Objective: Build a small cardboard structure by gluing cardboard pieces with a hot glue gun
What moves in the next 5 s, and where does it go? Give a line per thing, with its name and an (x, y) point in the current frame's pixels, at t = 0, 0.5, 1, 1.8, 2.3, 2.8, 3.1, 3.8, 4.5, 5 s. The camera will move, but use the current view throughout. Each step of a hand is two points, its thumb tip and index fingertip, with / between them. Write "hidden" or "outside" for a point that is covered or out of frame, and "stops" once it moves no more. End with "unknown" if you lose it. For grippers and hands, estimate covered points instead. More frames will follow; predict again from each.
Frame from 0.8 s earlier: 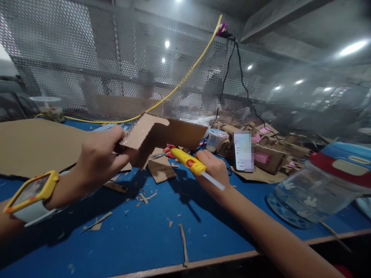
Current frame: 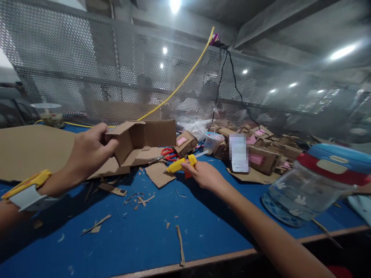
folded brown cardboard structure: (139, 141) (153, 153) (156, 165) (151, 172) (150, 175) (152, 163) (156, 170) (162, 189) (158, 192) (158, 193)
yellow hot glue gun: (182, 164) (196, 169) (196, 169) (196, 169) (196, 169) (196, 169) (196, 169) (196, 169) hidden hidden
left hand: (113, 139)/(105, 143) (127, 151)/(124, 154) (133, 161)/(132, 162) (139, 165)/(143, 164) (136, 163)/(130, 166) (130, 169)/(126, 180) (138, 185)/(135, 196) unknown
right hand: (180, 163)/(190, 178) (184, 153)/(187, 155) (178, 163)/(176, 159) (170, 179)/(159, 161) (165, 196)/(161, 160) (169, 192)/(166, 153) (167, 210)/(166, 151) (163, 203)/(165, 161) (168, 199)/(168, 176) (167, 196)/(171, 179)

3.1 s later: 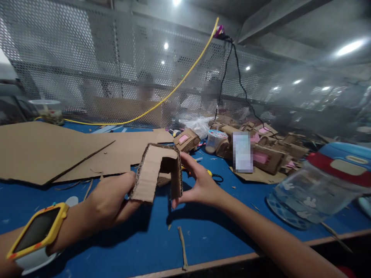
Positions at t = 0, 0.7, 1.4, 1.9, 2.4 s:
folded brown cardboard structure: (158, 170) (164, 190) (160, 193) (159, 194) (155, 185)
right hand: (169, 211)/(168, 150) (165, 205)/(167, 160) (171, 200)/(170, 176) (170, 198)/(174, 179) (172, 174)/(176, 165)

